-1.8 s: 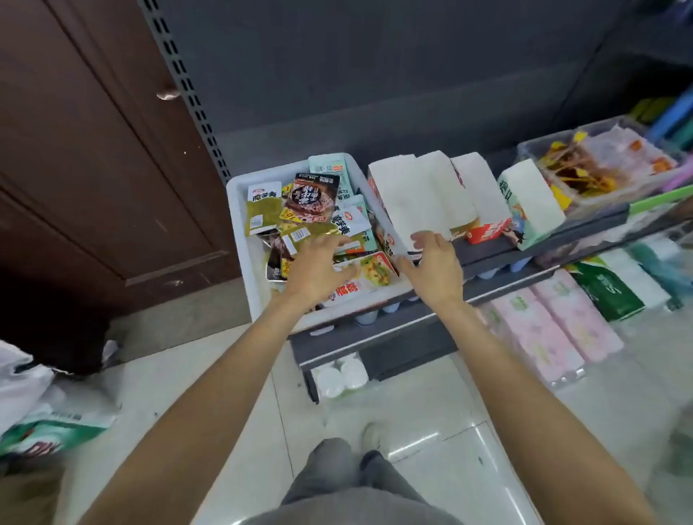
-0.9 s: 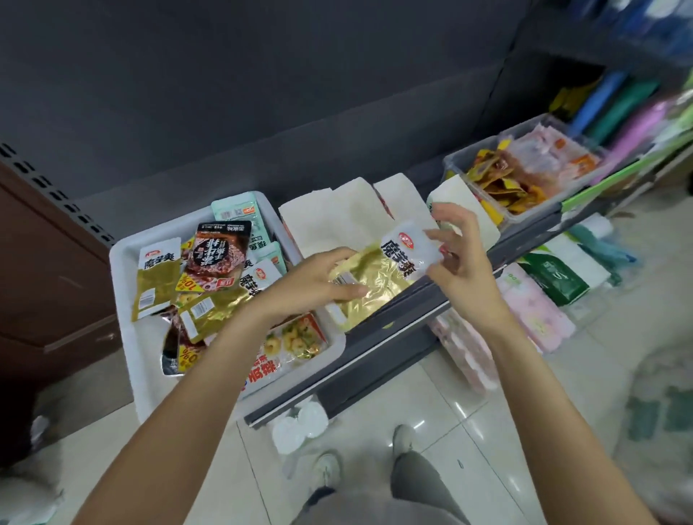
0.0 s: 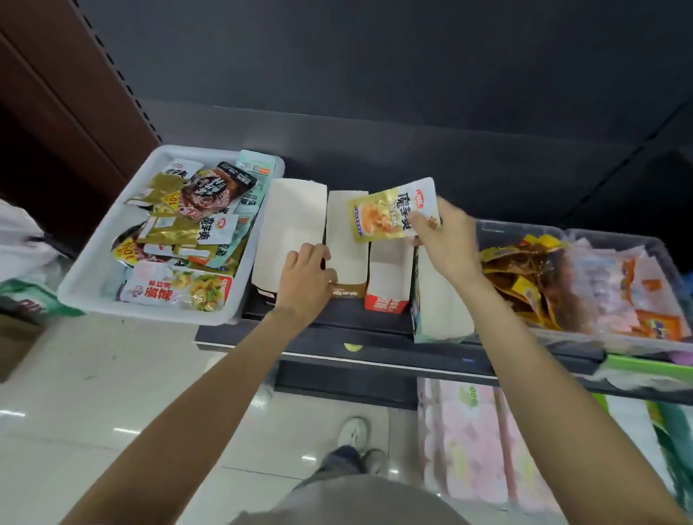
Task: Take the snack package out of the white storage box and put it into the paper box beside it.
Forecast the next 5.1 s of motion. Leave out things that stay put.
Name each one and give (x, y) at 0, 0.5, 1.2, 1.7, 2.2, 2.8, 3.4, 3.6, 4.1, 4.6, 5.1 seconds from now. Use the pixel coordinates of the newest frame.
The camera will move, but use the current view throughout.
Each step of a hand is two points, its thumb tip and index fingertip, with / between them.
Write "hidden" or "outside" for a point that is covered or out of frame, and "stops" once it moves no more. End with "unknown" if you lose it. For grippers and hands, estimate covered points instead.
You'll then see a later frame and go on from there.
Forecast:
gold and white snack packet: (394, 211) (339, 281) (327, 297) hidden hidden hidden hidden hidden hidden hidden hidden
dark brown snack packet: (213, 189) (213, 189) (213, 189) (213, 189) (198, 213) (208, 169) (290, 236) (302, 248) (290, 290) stops
white and red snack packet: (175, 288) (175, 288) (175, 288) (175, 288) (175, 288) (175, 288) (175, 288) (175, 288) (175, 288) (163, 289) (181, 215)
left hand: (332, 279)/(334, 275) (325, 300)/(323, 296) (198, 278)/(200, 267) (141, 204)/(148, 190) (191, 218)/(200, 184) (115, 147)/(148, 146) (258, 217)/(271, 211) (259, 230)/(274, 223) (258, 261)/(275, 266) (156, 277)/(174, 251) (128, 200)/(144, 186)
right hand: (414, 209)/(413, 207) (347, 273)/(343, 271) (326, 264)/(292, 248) (177, 218)/(193, 192) (146, 212)/(168, 217) (177, 164)/(198, 158) (278, 229)/(291, 224) (299, 246)/(307, 247) (299, 303)/(287, 276) (180, 293)/(192, 258) (179, 211)/(188, 204)

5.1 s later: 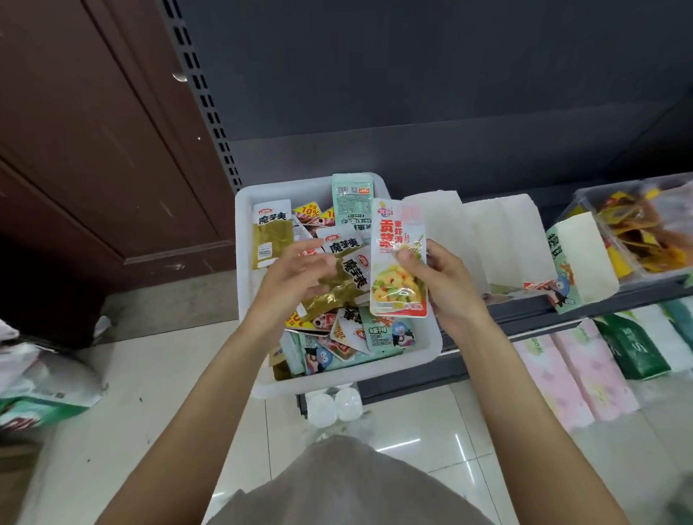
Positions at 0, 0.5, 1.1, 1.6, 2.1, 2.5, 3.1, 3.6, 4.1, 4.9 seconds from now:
white and red snack packet: (397, 258) (497, 279) (596, 244) (553, 287) stops
gold and white snack packet: (338, 284) (338, 284) (338, 284) (338, 284) (338, 284) (336, 285) (354, 290) (587, 239) (515, 288) (513, 291)
gold and white snack packet: (339, 242) (339, 242) (339, 242) (339, 242) (339, 242) (339, 242) (339, 242) (339, 242) (339, 242) (345, 259)
left hand: (337, 258)/(327, 238) (451, 279)/(463, 257) (525, 246)/(530, 233) (513, 252)/(524, 237) (371, 290)/(366, 287) (329, 308)/(315, 272) (343, 293)/(342, 283) (460, 266)/(457, 238) (482, 258)/(484, 244) (355, 277)/(341, 263)
right hand: (397, 254)/(395, 244) (543, 276)/(561, 248) (646, 248)/(630, 237) (579, 302)/(560, 285) (473, 281)/(445, 278) (370, 296)/(343, 253) (388, 269)/(384, 262) (633, 257)/(634, 261) (534, 274)/(514, 271) (365, 280)/(361, 257)

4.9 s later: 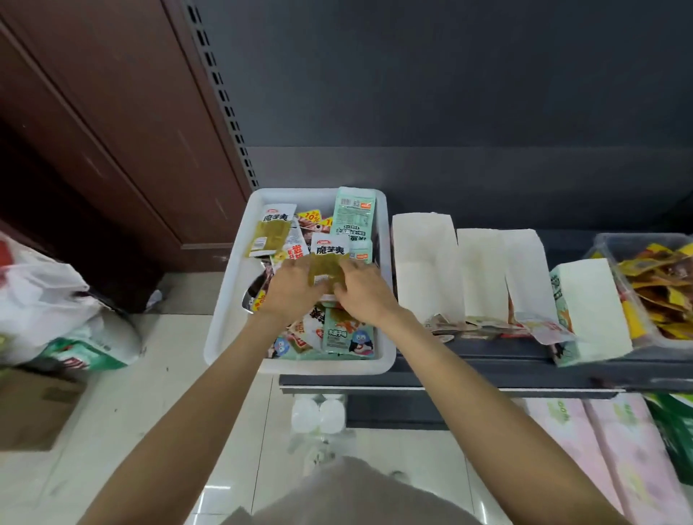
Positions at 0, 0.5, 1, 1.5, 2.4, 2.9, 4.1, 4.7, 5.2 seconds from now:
gold and white snack packet: (327, 263) (423, 237) (518, 259) (500, 322) (494, 319) stops
mint green snack packet: (361, 253) (361, 253) (361, 253) (361, 253) (338, 273) (380, 256) (570, 342) (581, 344) (594, 352)
left hand: (326, 280)/(321, 266) (391, 274)/(407, 257) (521, 250)/(515, 250) (494, 297)/(491, 296) (305, 290)/(324, 262) (355, 249)/(356, 233) (578, 304)/(578, 287) (604, 284)/(605, 269) (290, 275)/(301, 258)
right hand: (333, 283)/(338, 262) (427, 228)/(417, 224) (567, 251)/(578, 247) (531, 306)/(523, 304) (329, 301)/(331, 267) (409, 252)/(407, 239) (639, 372)/(620, 348) (642, 342)/(622, 323) (391, 292)/(373, 283)

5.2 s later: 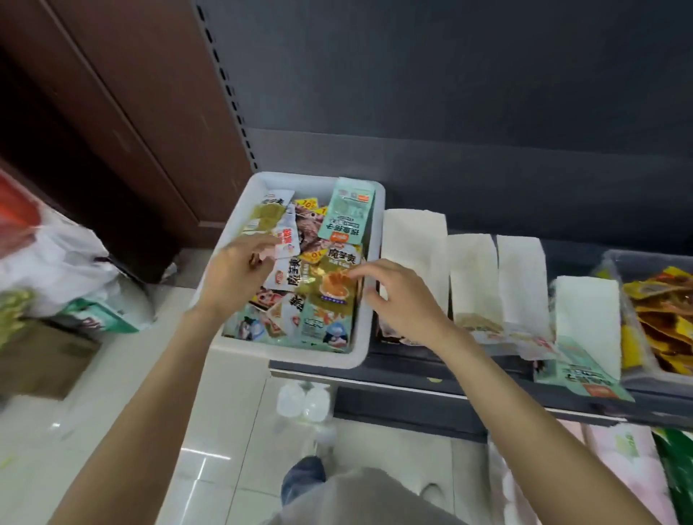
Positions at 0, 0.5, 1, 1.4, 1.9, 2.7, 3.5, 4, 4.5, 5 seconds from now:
gold and white snack packet: (267, 213) (272, 210) (308, 249) (301, 249) (298, 236) (487, 298) (471, 319) stops
white and red snack packet: (285, 235) (285, 235) (285, 235) (285, 235) (285, 235) (285, 235) (285, 235) (285, 235) (282, 237) (311, 234)
left hand: (269, 258)/(281, 243) (266, 237)/(271, 219) (296, 270)/(284, 233) (265, 237)/(267, 246) (259, 243)/(268, 246) (434, 286)/(456, 281) (434, 290)/(461, 279) (275, 261)/(273, 237) (281, 265)/(285, 243) (285, 245)/(294, 226)
right hand: (365, 286)/(348, 275) (272, 257)/(279, 242) (309, 265)/(301, 237) (308, 240)/(307, 226) (313, 219)/(318, 207) (527, 321)/(522, 312) (490, 322)/(481, 311) (302, 274)/(304, 247) (292, 280)/(296, 238) (315, 234)/(325, 224)

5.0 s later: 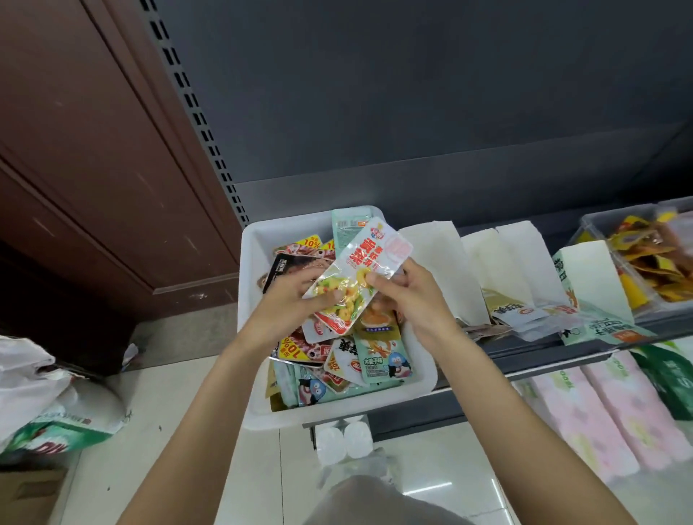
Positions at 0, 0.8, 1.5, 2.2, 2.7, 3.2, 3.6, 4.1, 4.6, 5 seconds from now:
white and red snack packet: (357, 275) (602, 275) (550, 308) (563, 315) stops
gold and white snack packet: (377, 316) (377, 316) (377, 316) (377, 316) (360, 335) (357, 317) (535, 285) (510, 316) (509, 312) (508, 308)
left hand: (345, 294)/(347, 273) (580, 268)/(585, 266) (536, 279)/(541, 281) (326, 322)/(315, 301) (350, 340)/(340, 332) (335, 315)/(341, 308) (444, 284)/(441, 255) (471, 290)/(483, 270) (435, 277)/(449, 272) (307, 348)/(309, 327)
right hand: (367, 274)/(370, 261) (680, 290)/(663, 272) (580, 304)/(557, 301) (358, 331)/(358, 294) (371, 342)/(363, 333) (380, 326)/(381, 295) (563, 304)/(562, 299) (531, 304)/(508, 293) (500, 286)/(480, 267) (344, 351)/(354, 307)

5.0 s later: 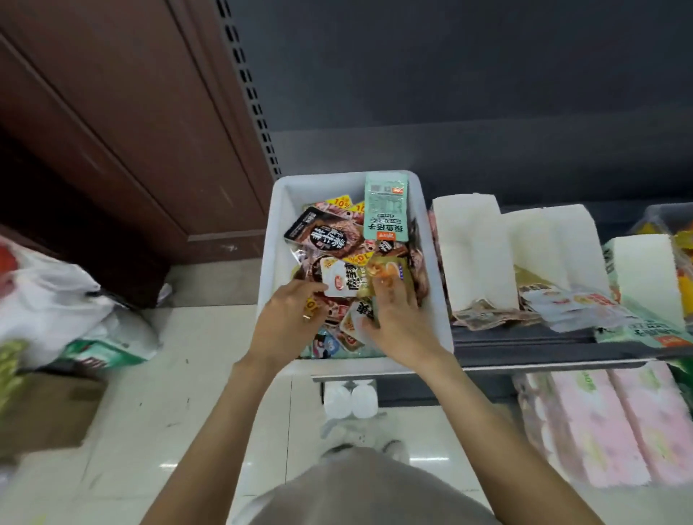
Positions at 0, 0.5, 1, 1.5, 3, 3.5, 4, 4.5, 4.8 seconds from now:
gold and white snack packet: (364, 277) (345, 271) (346, 279) (450, 268) (540, 292) (540, 292) (540, 292) (540, 292) hidden
dark brown snack packet: (388, 250) (388, 250) (388, 250) hidden (367, 258) (360, 268) (482, 284) (525, 256) (505, 272)
left hand: (323, 306)/(326, 287) (352, 321)/(331, 281) (327, 271)/(323, 271) (445, 270)/(435, 269) (352, 246)/(355, 241) (335, 266)/(329, 242) (459, 255)/(469, 251) (498, 267)/(494, 256) (470, 281)/(467, 269)
right hand: (358, 314)/(373, 273) (359, 301)/(356, 288) (354, 273)/(358, 262) (476, 266)/(495, 229) (375, 260)/(375, 246) (383, 297)/(392, 255) (518, 237)/(532, 198) (590, 241)/(576, 240) (569, 266)/(552, 263)

